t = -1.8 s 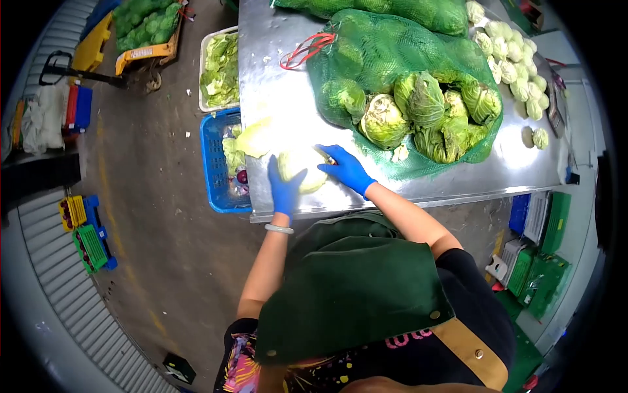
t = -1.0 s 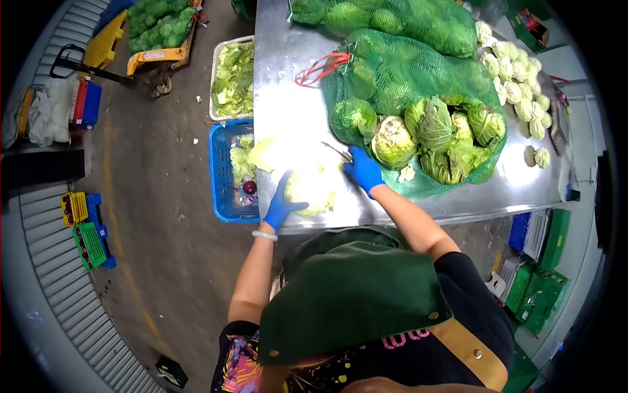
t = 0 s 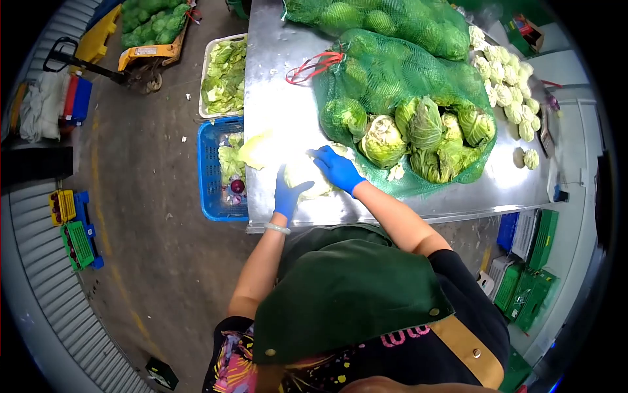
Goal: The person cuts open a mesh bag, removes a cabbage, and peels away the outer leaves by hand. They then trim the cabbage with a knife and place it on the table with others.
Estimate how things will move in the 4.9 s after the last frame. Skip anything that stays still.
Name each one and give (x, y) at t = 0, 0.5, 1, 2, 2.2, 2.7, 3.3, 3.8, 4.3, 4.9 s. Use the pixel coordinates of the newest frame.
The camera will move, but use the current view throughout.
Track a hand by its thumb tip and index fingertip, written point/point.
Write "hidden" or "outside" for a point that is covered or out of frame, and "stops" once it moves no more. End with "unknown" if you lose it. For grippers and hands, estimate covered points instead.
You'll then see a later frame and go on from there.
pale cabbage head: (308, 175) (308, 181) (301, 167) (302, 174) (299, 168) (296, 184) (305, 172) (296, 182) (297, 181) (284, 192)
knife with wooden handle: (314, 154) (313, 158) (324, 154) (311, 170) (322, 142) (331, 147) (318, 147) (307, 142) (313, 163) (342, 156)
left hand: (311, 185)/(287, 163) (309, 195)/(288, 169) (302, 178)/(273, 159) (312, 180)/(285, 163) (319, 185)/(292, 162) (301, 191)/(273, 178) (319, 186)/(284, 157) (303, 199)/(276, 169) (297, 172)/(278, 165) (258, 186)/(270, 177)
right hand: (316, 164)/(310, 154) (315, 167)/(310, 156) (316, 167)/(323, 156) (317, 176)/(305, 160) (322, 148)/(318, 135) (329, 155)/(330, 140) (319, 158)/(320, 147) (305, 153)/(312, 146) (311, 185)/(310, 159) (339, 167)/(342, 156)

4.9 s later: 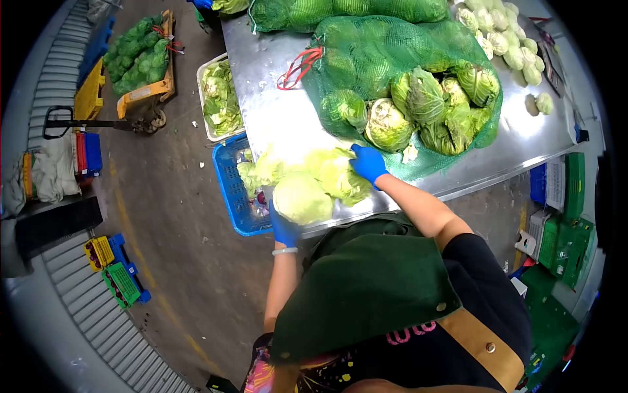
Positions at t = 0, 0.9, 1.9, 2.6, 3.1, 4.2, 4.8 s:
pale cabbage head: (301, 199) (310, 183) (281, 183) (276, 180) (291, 197) (308, 181) (297, 174)
knife with wooden handle: (350, 150) (330, 165) (348, 139) (380, 130) (331, 162) (314, 149) (331, 164)
left hand: (274, 199)/(285, 188) (308, 195)/(286, 186) (261, 203)/(270, 186) (262, 197)/(282, 172) (264, 208)/(267, 177) (324, 189)/(286, 178) (317, 191)/(268, 175)
right hand: (350, 161)/(350, 150) (327, 182)/(328, 159) (340, 154)/(343, 138) (366, 146)/(368, 135) (328, 194)/(316, 162) (311, 150)/(309, 139) (318, 181)/(321, 147)

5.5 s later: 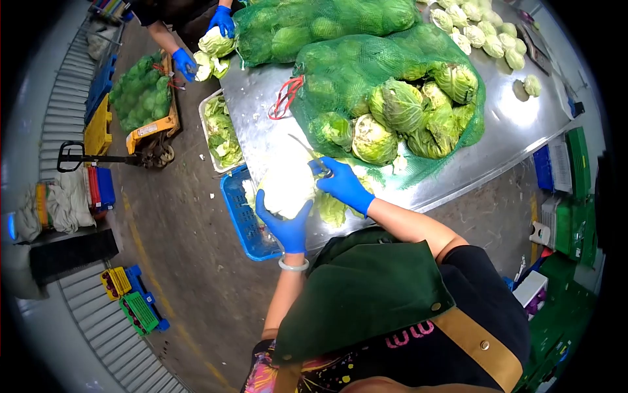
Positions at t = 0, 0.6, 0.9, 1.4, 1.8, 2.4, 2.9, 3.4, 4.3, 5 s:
pale cabbage head: (287, 189) (282, 186) (292, 192) (293, 196) (286, 199) (267, 202) (291, 198) (320, 201) (491, 171) (508, 72)
knife with wooden handle: (317, 159) (328, 163) (308, 174) (314, 174) (338, 166) (327, 172) (350, 175) (356, 210) (484, 198) hidden
pile of pale cabbage leaves: (332, 203) (332, 203) (332, 203) (332, 203) (332, 203) (332, 203) (332, 203) (324, 194) (314, 182) (253, 180)
left hand: (312, 201)/(262, 192) (304, 200)/(258, 189) (299, 207)/(270, 181) (295, 211)/(273, 183) (268, 215)/(271, 197) (248, 216)/(258, 191) (268, 215)/(282, 193) (313, 229)/(263, 180) (375, 200)/(381, 182) (334, 156)/(336, 143)
right hand: (316, 184)/(312, 160) (321, 171)/(320, 163) (313, 191)/(304, 167) (315, 192)/(309, 169) (326, 189)/(324, 161) (321, 185)/(313, 178) (337, 182)/(332, 167) (338, 182)/(320, 180) (500, 185)/(490, 175) (453, 96)/(449, 90)

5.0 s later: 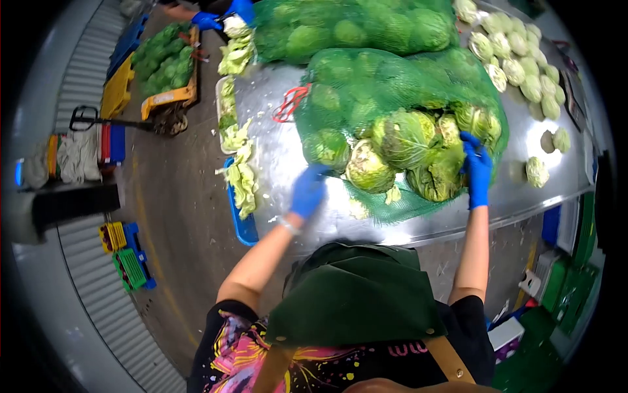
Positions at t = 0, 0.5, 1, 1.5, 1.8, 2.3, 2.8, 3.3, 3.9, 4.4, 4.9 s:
green cabbage head: (403, 139) (355, 177) (304, 216) (309, 211) (310, 209) (313, 206) (301, 220) (305, 217) (293, 223) (282, 236) (286, 227)
knife with wooden handle: hidden hidden (322, 203) (328, 205) (320, 210) (326, 201) (314, 214) (300, 202) (294, 211) (299, 205) (292, 227)
left hand: (321, 181)/(326, 167) (321, 159)/(354, 160) (304, 222)/(284, 203) (308, 220)/(287, 194) (310, 220)/(287, 195) (315, 216)/(291, 191) (304, 227)/(274, 215) (302, 221)/(289, 203) (290, 228)/(276, 218) (279, 240)/(252, 221) (285, 234)/(267, 223)
right hand: (467, 144)/(466, 135) (370, 199)/(369, 180) (326, 216)/(323, 198) (330, 218)/(325, 199) (326, 222)/(322, 209) (331, 211)/(330, 205) (317, 224)/(314, 213) (301, 211)/(296, 200) (297, 217)/(292, 204) (293, 212)/(297, 203) (294, 234)/(294, 222)

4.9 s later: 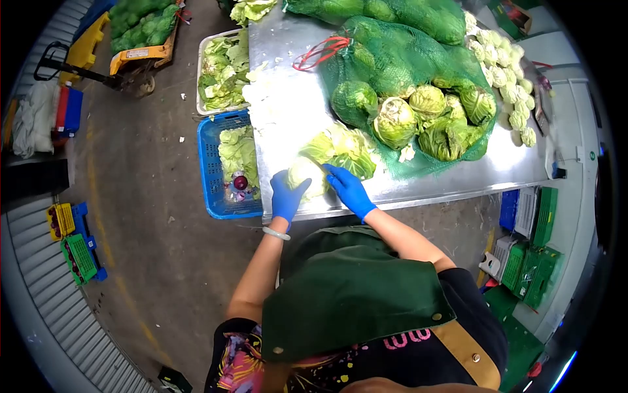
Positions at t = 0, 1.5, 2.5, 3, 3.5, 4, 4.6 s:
green cabbage head: (305, 177) (307, 166) (302, 188) (307, 184) (329, 185) (336, 193) (315, 170)
knife with wooden handle: (325, 171) (322, 152) (301, 158) (335, 134) (352, 150) (347, 148) (374, 135)
left hand: (309, 183)/(284, 171) (321, 170)/(287, 153) (313, 194)/(284, 176) (317, 200)/(276, 170) (337, 206)/(300, 158) (340, 213)/(312, 167) (319, 182)/(306, 161)
right hand: (328, 179)/(325, 167) (325, 160)/(316, 148) (304, 168)/(310, 157) (333, 144)/(336, 127) (349, 162)/(341, 151) (348, 157)/(343, 150) (366, 147)/(367, 133)

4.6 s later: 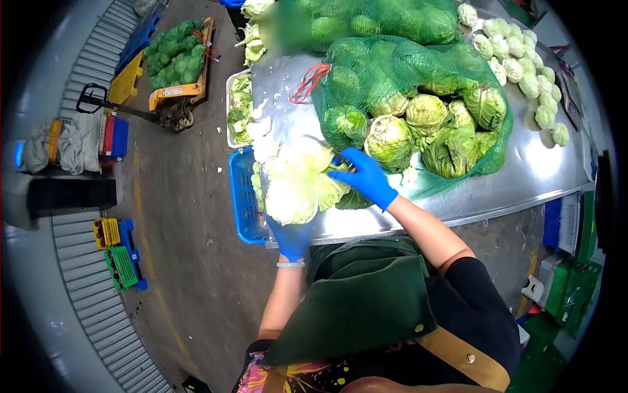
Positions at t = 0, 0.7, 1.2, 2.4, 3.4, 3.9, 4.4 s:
green cabbage head: (291, 198) (320, 193) (314, 186) (325, 194) (321, 188) (314, 176) (332, 185)
knife with wooden handle: (341, 159) (328, 187) (369, 159) (327, 182) (356, 171) (353, 173) (349, 170)
left hand: (289, 210)/(287, 191) (300, 190)/(316, 179) (295, 188)/(315, 175) (331, 197)/(313, 183) (329, 207)/(302, 173) (292, 175)/(319, 162) (308, 182)/(328, 175)
right hand: (332, 173)/(337, 158) (329, 200)/(325, 167) (363, 169)/(368, 151) (346, 189)/(328, 174) (346, 178)/(348, 164) (336, 191)/(335, 158) (353, 189)/(354, 178)

